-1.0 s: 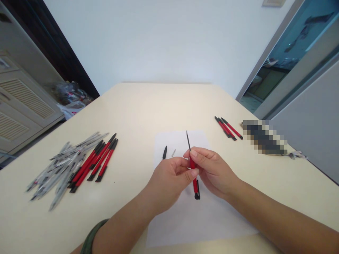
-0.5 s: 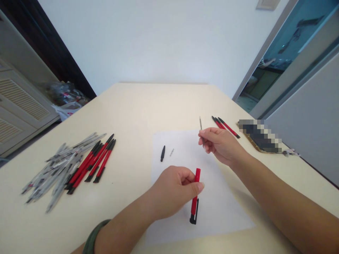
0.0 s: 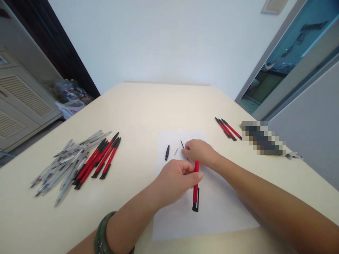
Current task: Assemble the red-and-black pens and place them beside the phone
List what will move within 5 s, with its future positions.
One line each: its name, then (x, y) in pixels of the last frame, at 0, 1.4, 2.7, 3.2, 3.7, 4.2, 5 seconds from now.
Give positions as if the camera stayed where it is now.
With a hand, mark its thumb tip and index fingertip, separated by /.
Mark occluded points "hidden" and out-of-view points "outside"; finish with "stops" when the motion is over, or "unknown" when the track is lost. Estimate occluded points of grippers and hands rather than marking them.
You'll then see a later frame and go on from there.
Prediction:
red pen barrel with black clip: (196, 187) (199, 145) (196, 144) (197, 141) (175, 152) (170, 157) (177, 152)
thin black ink refill: (184, 147) (187, 150) (187, 150) (187, 150) (187, 150) (185, 153) (199, 129)
left hand: (201, 174)/(198, 183) (156, 136)/(155, 135) (149, 136)/(147, 137) (153, 135)/(151, 136) (175, 140)/(180, 149) (175, 144)/(175, 152) (185, 151)/(189, 158)
right hand: (185, 150)/(189, 155) (207, 138)/(216, 149) (199, 148)/(205, 153) (201, 146)/(205, 150) (190, 157)/(194, 165) (184, 143)/(187, 144) (202, 121)/(204, 124)

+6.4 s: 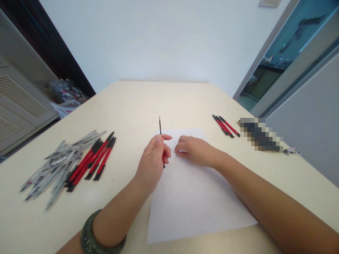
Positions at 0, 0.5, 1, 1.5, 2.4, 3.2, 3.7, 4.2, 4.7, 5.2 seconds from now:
red pen barrel with black clip: (164, 154) (170, 159) (171, 160) hidden hidden (156, 147) hidden hidden hidden (176, 148)
thin black ink refill: (160, 127) (169, 132) (172, 133) (184, 141) (182, 139) (149, 122) (155, 125) (177, 137) (181, 141) hidden
small metal spring: hidden hidden hidden (192, 128) (188, 127) (147, 114) (155, 119) (180, 131) (184, 135) hidden
black pen tip grip: (164, 149) (164, 149) (164, 149) (164, 149) (164, 149) (164, 149) (170, 145) (205, 114) (201, 119) (189, 133)
left hand: (162, 138)/(172, 141) (170, 142)/(179, 149) (171, 143)/(180, 150) (179, 149)/(185, 158) (179, 149)/(185, 155) (154, 133)/(163, 135) (158, 136)/(168, 139) (175, 145)/(182, 150) (179, 147)/(185, 152) (178, 149)/(183, 148)
right hand: (182, 154)/(177, 155) (182, 152)/(182, 154) (187, 153)/(185, 156) (195, 120)/(192, 115) (192, 123)/(189, 118) (177, 137)/(174, 139) (176, 147)/(173, 147) (204, 112)/(200, 112) (200, 116)/(194, 118) (187, 131)/(183, 132)

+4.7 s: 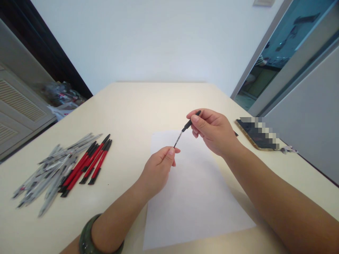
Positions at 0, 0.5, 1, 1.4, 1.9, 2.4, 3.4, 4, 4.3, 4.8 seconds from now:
red pen barrel with black clip: hidden (172, 150) (169, 151) (171, 148) (171, 149) (172, 151) (168, 157) (171, 150) (171, 149) (165, 151)
black pen tip grip: (191, 121) (180, 135) (178, 137) (178, 137) (178, 137) (178, 139) (176, 139) (177, 140) (178, 139) (149, 136)
left hand: (174, 149)/(181, 154) (174, 151)/(179, 149) (174, 150)/(178, 152) (174, 150)/(174, 155) (175, 150)/(172, 156) (176, 151)/(174, 156) (171, 147)/(175, 155) (173, 149)/(176, 157) (176, 152)/(174, 156) (159, 139)/(162, 144)
right hand: (194, 117)/(189, 119) (182, 132)/(178, 133) (179, 135)/(175, 136) (180, 135)/(176, 136) (179, 135)/(176, 137) (177, 138)/(182, 140) (175, 139)/(181, 142) (175, 138)/(183, 143) (175, 136)/(185, 142) (173, 166)/(163, 155)

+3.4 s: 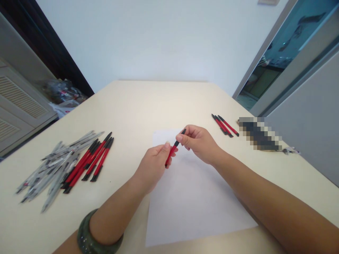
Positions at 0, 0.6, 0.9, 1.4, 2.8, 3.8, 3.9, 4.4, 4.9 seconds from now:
red pen barrel with black clip: (171, 155) (175, 149) (175, 148) (167, 151) (191, 119) (184, 121) (184, 121) (188, 120) (207, 130)
black pen tip grip: (180, 138) (181, 138) (181, 137) (153, 134) (171, 126) (172, 129) (171, 129) (173, 125) (200, 119)
left hand: (173, 145)/(178, 153) (176, 148)/(178, 155) (178, 150)/(176, 155) (161, 138)/(165, 142) (184, 170)/(184, 157) unknown
right hand: (178, 137)/(184, 141) (178, 137)/(186, 141) (178, 134)/(187, 141) (176, 164)/(166, 153) (185, 117)/(183, 123) (176, 126)/(175, 129) (176, 126)/(175, 129) (178, 123)/(177, 125) (202, 128)/(200, 123)

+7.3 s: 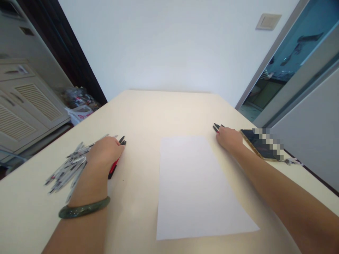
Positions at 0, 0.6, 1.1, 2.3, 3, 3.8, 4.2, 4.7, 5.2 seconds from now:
red pen barrel with black clip: (218, 131) (222, 136) stops
red pen barrel with black clip: (113, 168) (121, 168) (174, 168) (188, 172) (185, 170) (190, 177) (187, 174) stops
black pen tip grip: (123, 143) (132, 145) (177, 141) (174, 146) (172, 148) stops
left hand: (127, 145)/(123, 150) (139, 149)/(135, 154) (178, 150)/(177, 153) (174, 144)/(178, 143) (173, 143)/(177, 146) stops
right hand: (220, 134)/(222, 135) (198, 136)/(198, 140) (178, 163)/(177, 167) (181, 162)/(183, 171) (181, 165)/(182, 172) (183, 165)/(183, 177) (181, 156)/(179, 169) (181, 158)/(181, 166) (181, 156)/(179, 164)

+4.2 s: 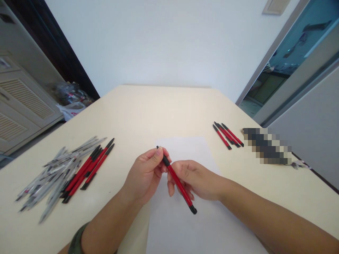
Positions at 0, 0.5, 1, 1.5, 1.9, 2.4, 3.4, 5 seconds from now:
red pen barrel with black clip: (182, 188) (182, 186) (182, 188) (184, 186) (182, 183) (181, 187) (189, 195) (194, 189)
black pen tip grip: (163, 157) (164, 156) (165, 157) (164, 156) (166, 151) (164, 153) (146, 144) (159, 160)
small metal spring: hidden hidden hidden hidden hidden hidden (161, 154) (147, 140)
left hand: (163, 148)/(168, 155) (163, 149)/(168, 155) (163, 149)/(169, 156) (164, 149)/(169, 154) (166, 151)/(171, 149) (167, 152)/(166, 153) (150, 142)/(150, 143) (151, 142)/(152, 147)
right hand: (174, 167)/(173, 181) (174, 170)/(174, 178) (174, 167)/(172, 176) (173, 165)/(173, 174) (174, 163)/(172, 170) (173, 172)/(172, 172) (173, 171)/(171, 176) (176, 170)/(175, 176)

